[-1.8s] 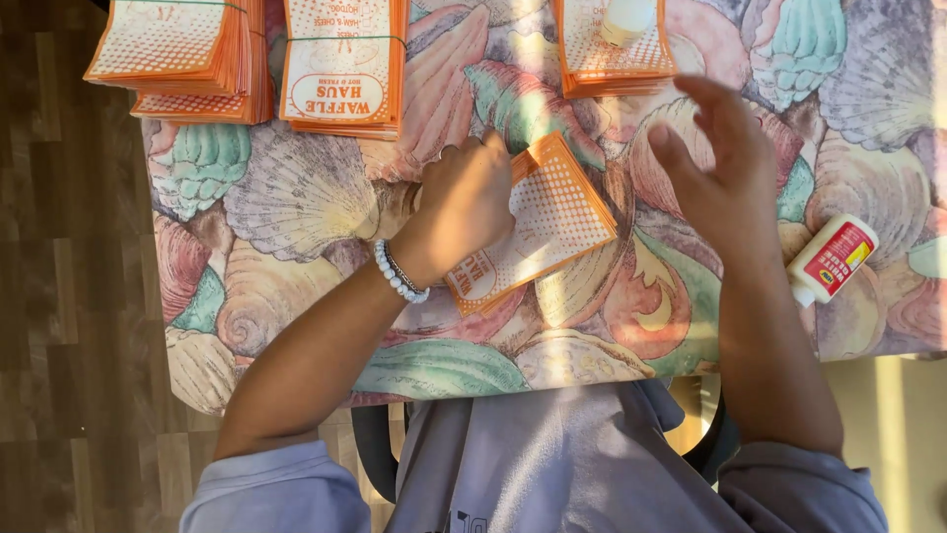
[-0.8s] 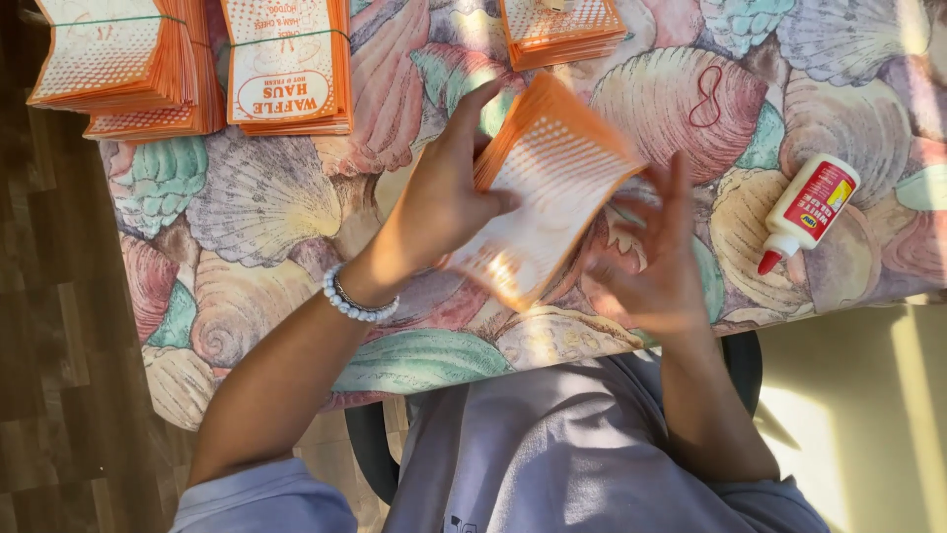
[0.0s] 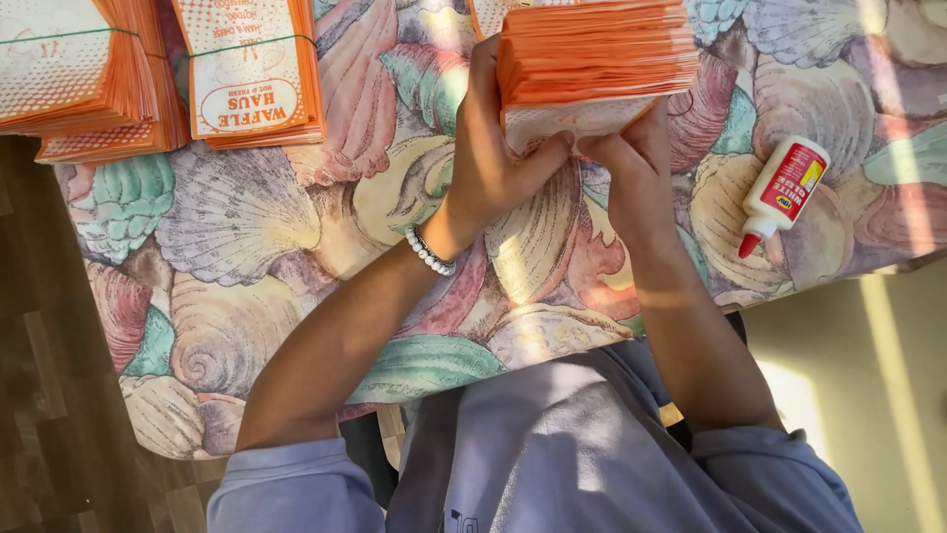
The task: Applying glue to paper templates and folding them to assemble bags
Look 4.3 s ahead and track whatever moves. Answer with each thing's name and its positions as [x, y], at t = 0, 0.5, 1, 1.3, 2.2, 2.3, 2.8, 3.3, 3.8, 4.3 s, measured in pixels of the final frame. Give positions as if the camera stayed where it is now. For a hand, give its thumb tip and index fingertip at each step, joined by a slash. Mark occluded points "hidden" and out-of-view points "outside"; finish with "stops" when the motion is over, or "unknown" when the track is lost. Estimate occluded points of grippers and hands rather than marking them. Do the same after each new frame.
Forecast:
stack of orange and white paper bags: [592, 74] [600, 71] [601, 70] [602, 83] [603, 99] [602, 98] [611, 128] [578, 162] [614, 136] [607, 120]
left hand: [564, 127]/[525, 43] [572, 122]/[543, 41] [573, 112]/[546, 52] [581, 103]/[564, 59] [589, 108]/[587, 76] [588, 108]/[588, 73] [598, 153]/[594, 125] [550, 196]/[575, 124] [571, 117]/[553, 138] [542, 118]/[531, 104]
right hand: [584, 146]/[606, 82] [739, 92]/outside [734, 100]/outside [719, 42]/[733, 39] [712, 101]/[698, 102] [718, 97]/[700, 102] [628, 91]/[623, 111] [773, 158]/[808, 67] [553, 209]/[572, 140] [498, 213]/[464, 178]

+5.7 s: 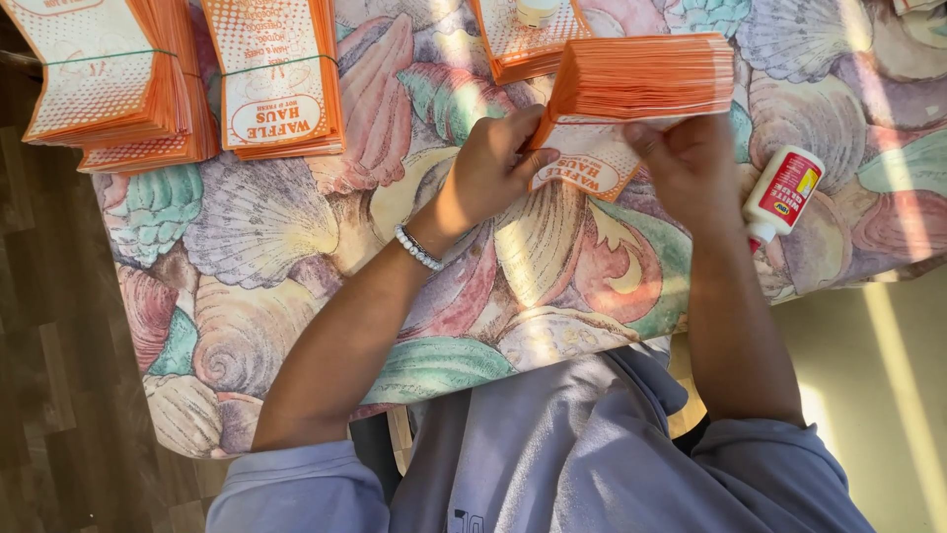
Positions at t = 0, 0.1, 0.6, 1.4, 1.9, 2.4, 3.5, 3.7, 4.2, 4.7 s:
stack of orange and white paper bags: [629, 107] [623, 107] [569, 121] [577, 174] [572, 175] stops
red rubber band: [614, 120] [604, 126] [588, 117] [566, 173] [565, 175] [561, 173] [563, 165] stops
left hand: [560, 151]/[555, 134] [557, 147]/[555, 121] [578, 206]/[553, 187] [524, 242]/[555, 109] [528, 246]/[542, 128] [521, 242]/[531, 139] [568, 173]/[559, 109] [563, 172]/[558, 107] [562, 175]/[558, 109] [563, 178]/[563, 114]
right hand: [624, 127]/[636, 95] [616, 136]/[626, 104] [612, 159]/[602, 125] [606, 232]/[582, 91] [613, 240]/[581, 101] [569, 172]/[584, 101] [579, 170]/[582, 111] [580, 167]/[582, 111] [578, 167]/[580, 112] [585, 170]/[594, 111]

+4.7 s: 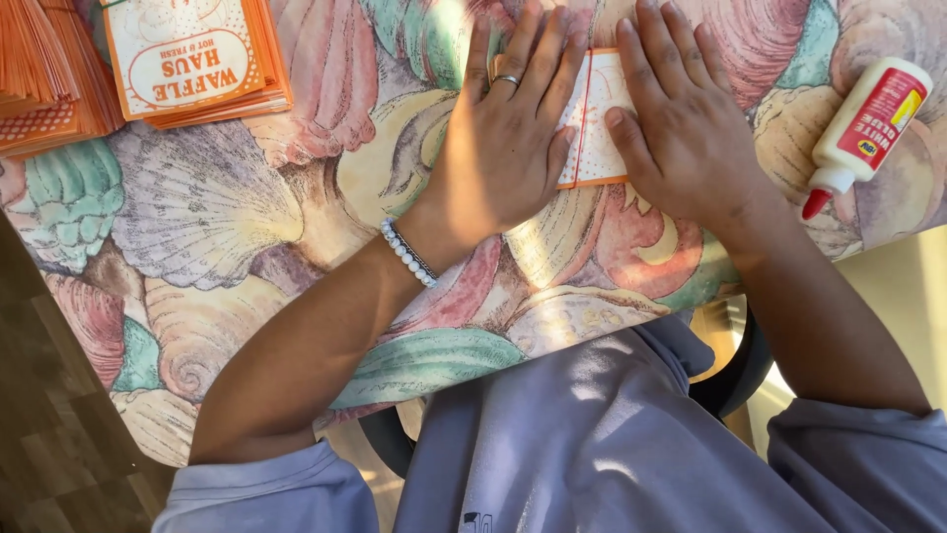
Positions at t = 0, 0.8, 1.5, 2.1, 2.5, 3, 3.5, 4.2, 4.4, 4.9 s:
stack of orange and white paper bags: [589, 117] [600, 121] [596, 121] [605, 123] outside [662, 6] [644, 2] outside outside outside
red rubber band: [583, 117] [587, 126] [585, 128] [594, 128] outside [638, 29] [633, 15] [628, 27] [612, 28] outside
left hand: [579, 126]/[580, 31] [596, 140]/[578, 49] [553, 201]/[579, 34] [540, 192]/[598, 43] [690, 39]/outside [613, 59]/[617, 8] [578, 55]/outside [588, 56]/outside [575, 52]/[579, 10] outside
right hand: [610, 114]/[623, 24] [635, 205]/[627, 16] [637, 209]/[609, 13] [619, 112]/[622, 59] outside [692, 28]/outside [669, 46]/outside [621, 86]/[636, 28] [630, 68]/[643, 16] outside

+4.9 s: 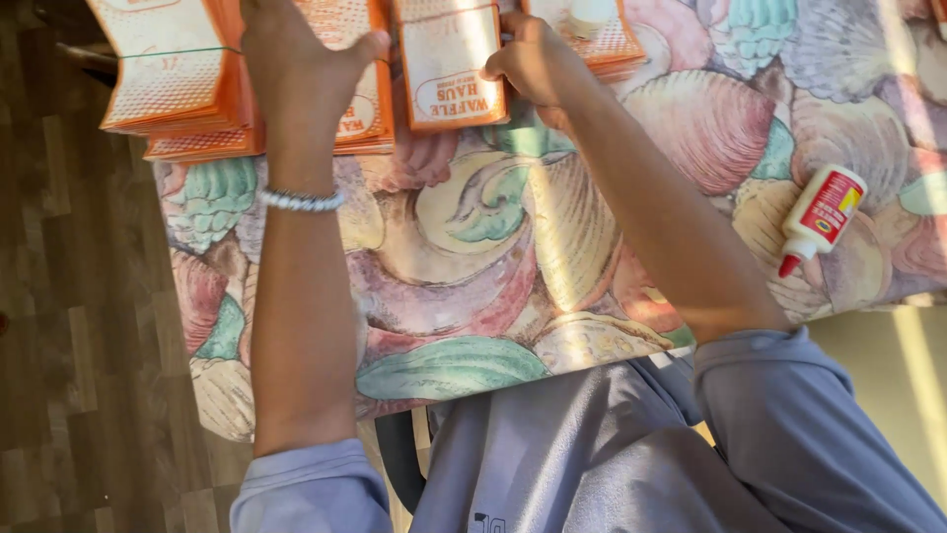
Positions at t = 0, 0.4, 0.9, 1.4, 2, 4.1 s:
stack of orange and white paper bags: [450, 52] [462, 47] [433, 42] [419, 54] stops
red rubber band: [447, 15] [453, 8] [429, 5] [429, 19] stops
left hand: [386, 40]/outside [407, 62]/[308, 23] [381, 56]/outside [502, 6]/outside [574, 59]/[574, 43] [582, 41]/[561, 32]
right hand: [486, 69]/[479, 32] [491, 60]/[485, 13] [468, 57]/[473, 9] outside [616, 38]/[613, 37] unknown

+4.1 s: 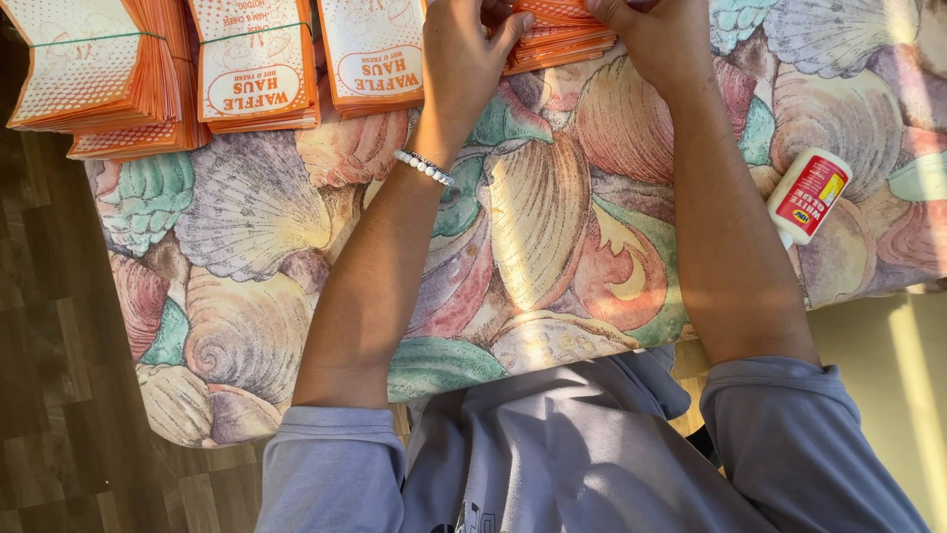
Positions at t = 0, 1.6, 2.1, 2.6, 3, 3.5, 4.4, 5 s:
thin bunch of printed paper templates: hidden outside [629, 41] [715, 99] [661, 121] [669, 125] [674, 130] [675, 131]
left hand: [528, 14]/[504, 5] [511, 15]/[495, 29] outside [645, 150]/[608, 57] [618, 132]/[620, 117] [603, 121]/[600, 112] [569, 103]/[554, 74] [604, 121]/[582, 127]

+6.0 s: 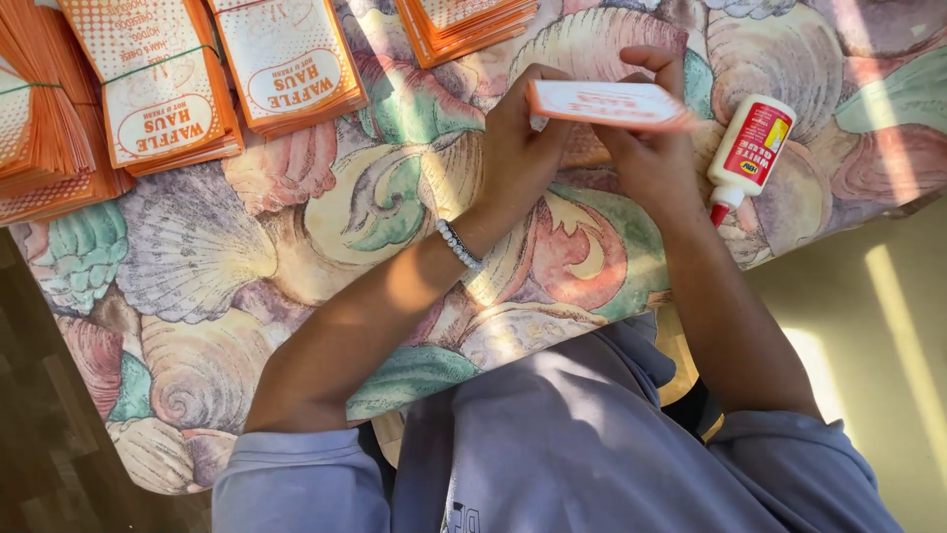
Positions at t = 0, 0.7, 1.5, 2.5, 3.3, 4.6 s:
thin bunch of printed paper templates: [607, 107] [613, 87] [611, 95] [579, 31] [579, 31] hidden
single printed paper template: hidden hidden hidden [618, 101] [627, 111] [608, 125]
left hand: [580, 95]/[573, 95] [615, 197]/[603, 138] [596, 197]/[593, 160] [603, 189]/[594, 150] [600, 186]/[610, 111] [562, 130]/[550, 150]
right hand: [593, 111]/[618, 62] [635, 148]/[683, 49] [649, 159]/[648, 156] [670, 164]/[672, 153] [696, 145]/[717, 137] [671, 219]/[658, 132]

